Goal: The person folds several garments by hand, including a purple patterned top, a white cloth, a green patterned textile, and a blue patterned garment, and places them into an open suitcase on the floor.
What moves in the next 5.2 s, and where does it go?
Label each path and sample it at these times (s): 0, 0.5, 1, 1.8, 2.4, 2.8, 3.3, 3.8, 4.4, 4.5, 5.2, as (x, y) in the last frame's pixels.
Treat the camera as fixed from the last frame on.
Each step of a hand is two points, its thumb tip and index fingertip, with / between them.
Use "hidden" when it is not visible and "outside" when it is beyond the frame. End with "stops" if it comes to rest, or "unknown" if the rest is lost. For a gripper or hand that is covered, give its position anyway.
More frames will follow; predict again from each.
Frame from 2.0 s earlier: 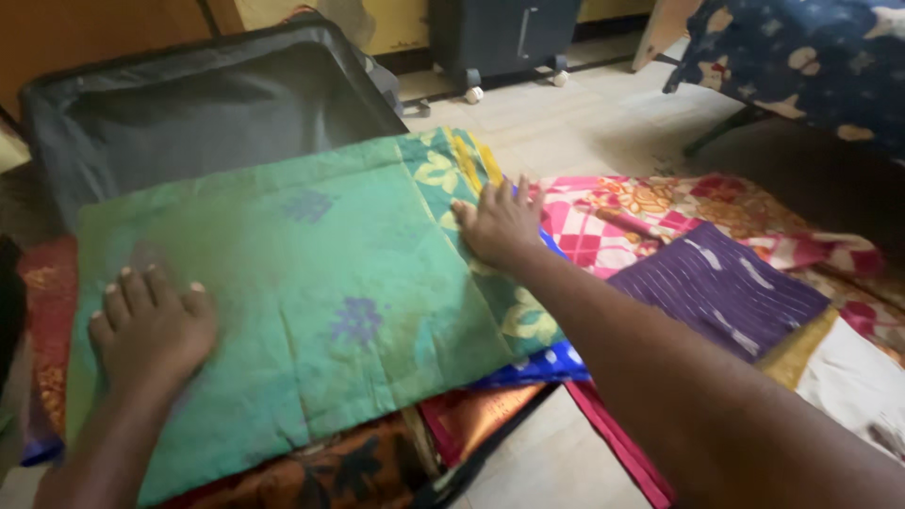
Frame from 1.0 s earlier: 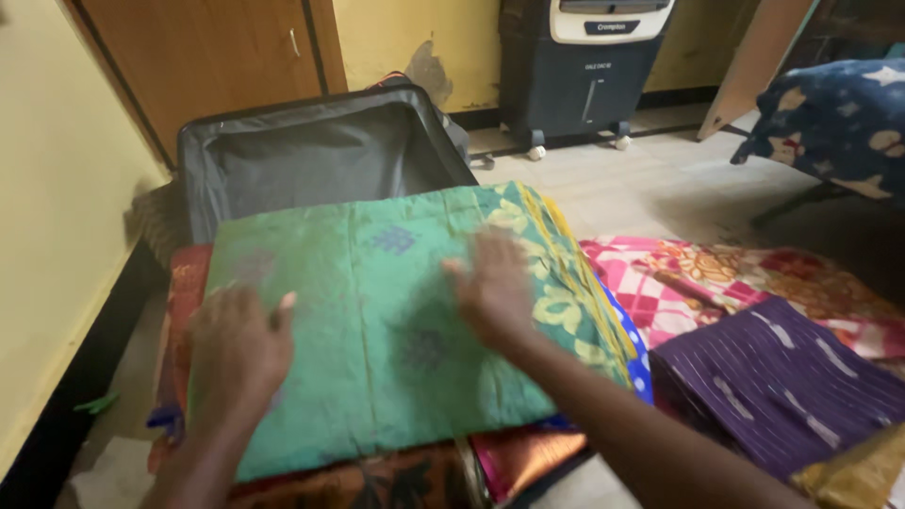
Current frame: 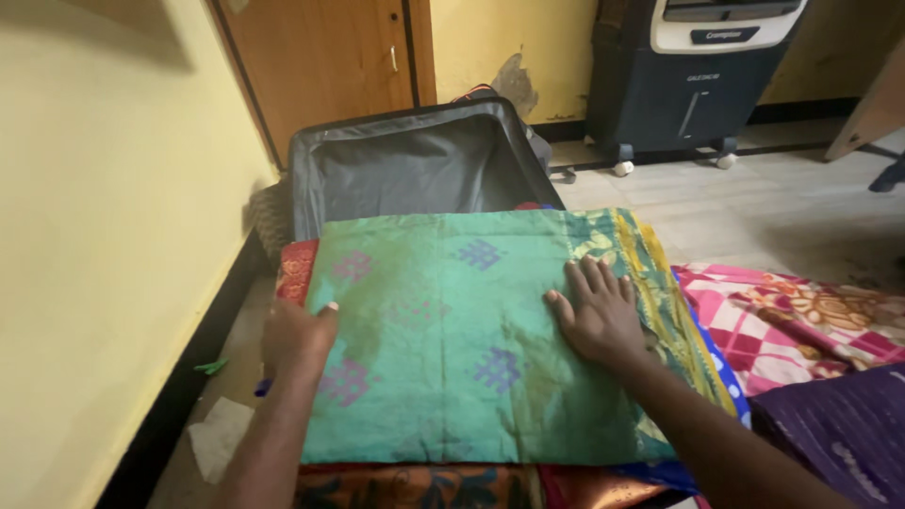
green patterned saree: (488, 336) (518, 338) (536, 336) (576, 342) (579, 374) (577, 364) (587, 361) (587, 376) (578, 375) (579, 377) (592, 381)
left hand: (331, 306)/(297, 312) (414, 296)/(398, 289) (467, 285)/(442, 280) (576, 319)/(525, 288) (561, 269)/(541, 250) (569, 293)/(536, 262) (550, 394)/(532, 375) (577, 290)/(548, 260) (554, 280)/(539, 259) (564, 281)/(542, 258) (585, 313)/(561, 293)
right hand: (552, 294)/(573, 261) (434, 259)/(442, 272) (522, 259)/(514, 239) (629, 303)/(622, 295) (574, 296)/(588, 261) (578, 338)/(591, 298) (583, 346)/(596, 304) (585, 351)/(597, 309) (569, 275)/(582, 250) (574, 285)/(589, 255) (590, 326)/(591, 293)

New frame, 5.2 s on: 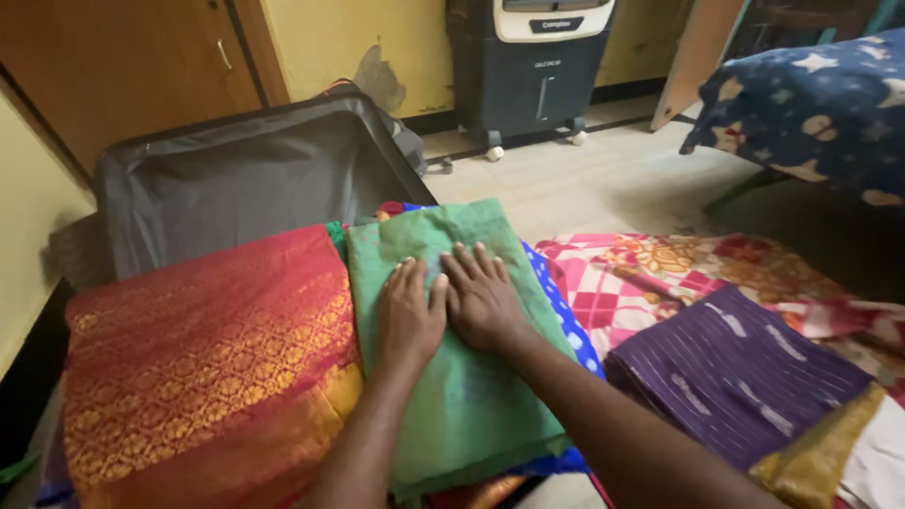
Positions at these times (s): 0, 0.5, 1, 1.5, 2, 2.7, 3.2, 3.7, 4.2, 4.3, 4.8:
green patterned saree: (452, 339) (449, 318) (453, 321) (398, 336) (436, 299) (523, 298) (754, 310) (757, 359) (790, 361) (767, 357) (749, 354)
left hand: (437, 277)/(417, 261) (392, 334)/(340, 327) (397, 326)/(395, 327) (375, 329)/(372, 335) (370, 324)/(370, 316) (450, 284)/(426, 259) (679, 289)/(670, 272) (685, 336)/(667, 321) (739, 344)/(750, 315) (747, 358)/(739, 333) (704, 380)/(686, 345)
right hand: (444, 288)/(445, 256) (440, 284)/(456, 247) (494, 288)/(540, 260) (410, 312)/(416, 284) (485, 247)/(486, 240) (575, 288)/(559, 276) (790, 326)/(785, 312) (776, 389)/(763, 380) (799, 381)/(843, 349) (754, 367)/(769, 353) (720, 380)/(748, 361)

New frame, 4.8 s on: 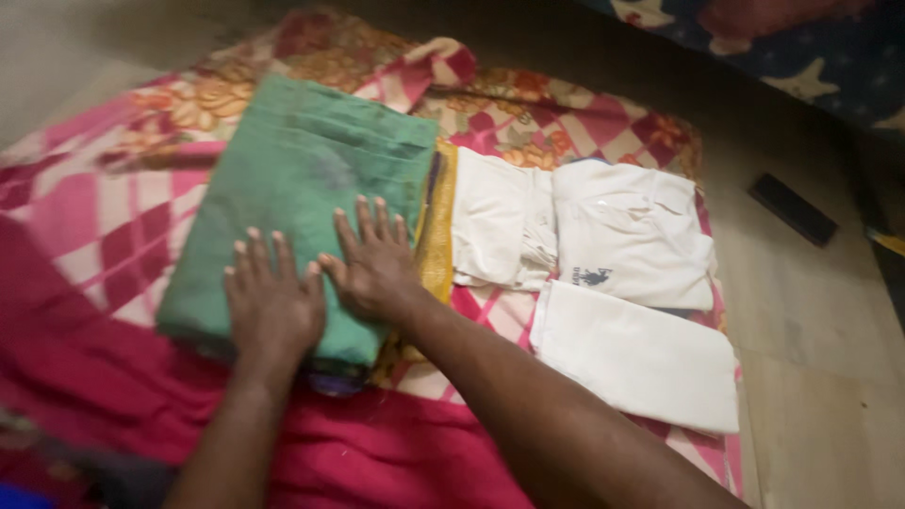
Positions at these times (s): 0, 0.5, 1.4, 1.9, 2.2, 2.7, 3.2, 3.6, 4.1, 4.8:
blue saree with silver dots: (17, 498) (17, 498) outside outside outside outside outside hidden hidden hidden
left hand: (312, 268)/(272, 235) (74, 411)/(33, 370) outside unknown
right hand: (322, 259)/(342, 208) (161, 316)/(198, 302) outside unknown

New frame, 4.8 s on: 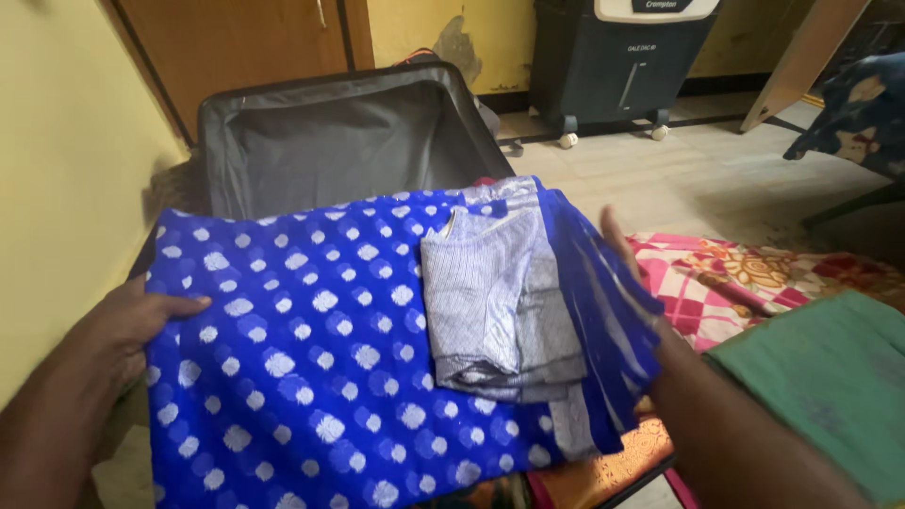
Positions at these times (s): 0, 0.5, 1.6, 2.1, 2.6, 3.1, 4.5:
blue saree with silver dots: (382, 346) (388, 338) (406, 317) (395, 328) stops
silver-grey blouse: (495, 304) (495, 327) (505, 326) (494, 328) (500, 319) (492, 331) (437, 338)
left hand: (208, 303)/(209, 283) (214, 296)/(180, 279) (295, 230)/(274, 218) (408, 279)/(410, 258) (454, 356)/(443, 289) (445, 366)/(437, 295) (331, 326)/(326, 314)
right hand: (549, 247)/(534, 253) (585, 227)/(597, 210) (533, 189)/(534, 184) (474, 260)/(502, 233) (493, 313)/(533, 277) (497, 333)/(531, 289) (522, 305)/(535, 289)

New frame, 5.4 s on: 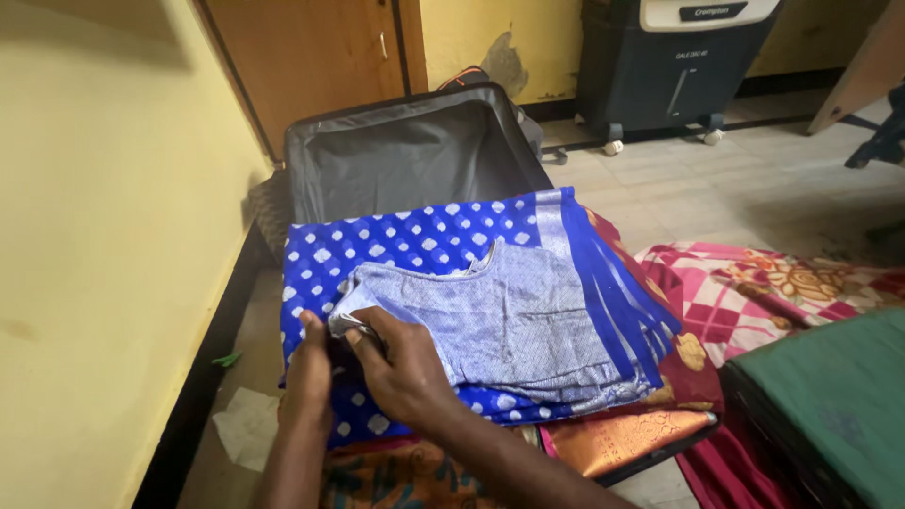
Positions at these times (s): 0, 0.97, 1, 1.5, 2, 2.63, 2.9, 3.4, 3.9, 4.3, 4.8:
silver-grey blouse: (474, 325) (456, 335) (456, 336) (459, 315) (474, 312) (479, 313) (470, 308) (475, 321) (468, 319) (459, 317) (466, 329)
left hand: (310, 310)/(344, 327) (353, 327)/(324, 333) (357, 325)/(322, 329) (377, 268)/(371, 254) (400, 266)/(389, 246) (433, 268)/(411, 238) (372, 256)/(376, 239) (391, 287)/(375, 271) (378, 285)/(373, 275) (374, 265)/(371, 250) (377, 264)/(373, 245)
right hand: (348, 335)/(344, 323) (536, 283)/(529, 239) (535, 285)/(529, 239) (548, 272)/(563, 269) (516, 254)/(517, 234) (449, 241)/(441, 240) (512, 262)/(512, 236) (549, 289)/(553, 272) (530, 287)/(530, 239) (543, 282)/(540, 272) (536, 316)/(529, 298)

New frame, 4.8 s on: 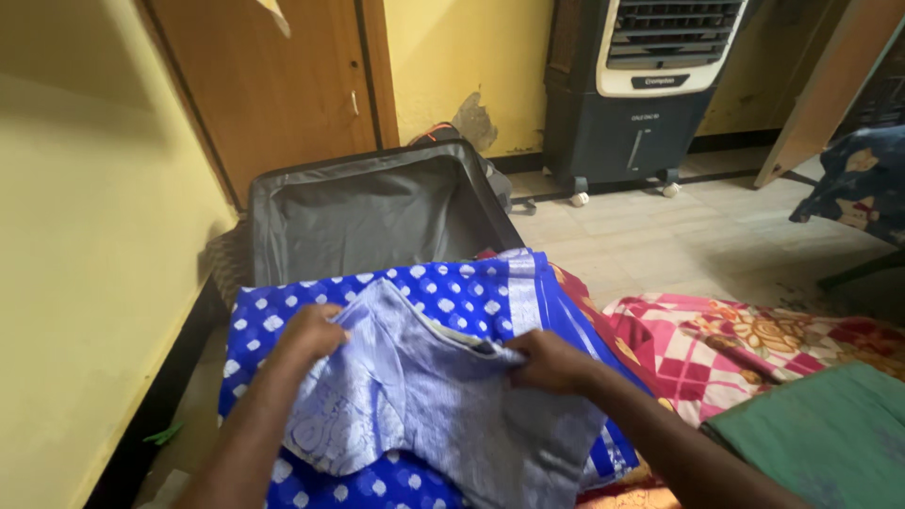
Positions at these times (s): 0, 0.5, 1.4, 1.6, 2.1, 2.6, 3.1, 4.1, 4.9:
silver-grey blouse: (438, 399) (478, 363) (480, 390) (485, 388) (478, 386) (495, 387) (490, 394) (492, 394) (445, 345)
left hand: (343, 327)/(339, 305) (456, 237)/(462, 229) (495, 293)/(483, 288) (498, 276)/(489, 271) (494, 308)/(478, 322) (467, 336)/(465, 321) (461, 327)/(427, 300) (467, 322)/(470, 323) (393, 310)/(378, 287)
right hand: (513, 386)/(504, 364) (520, 376)/(517, 369) (477, 273)/(456, 286) (476, 273)/(463, 288) (484, 304)/(475, 302) (474, 335)/(477, 307) (478, 358)/(485, 333) (530, 288)/(506, 308) (445, 256)/(437, 263)

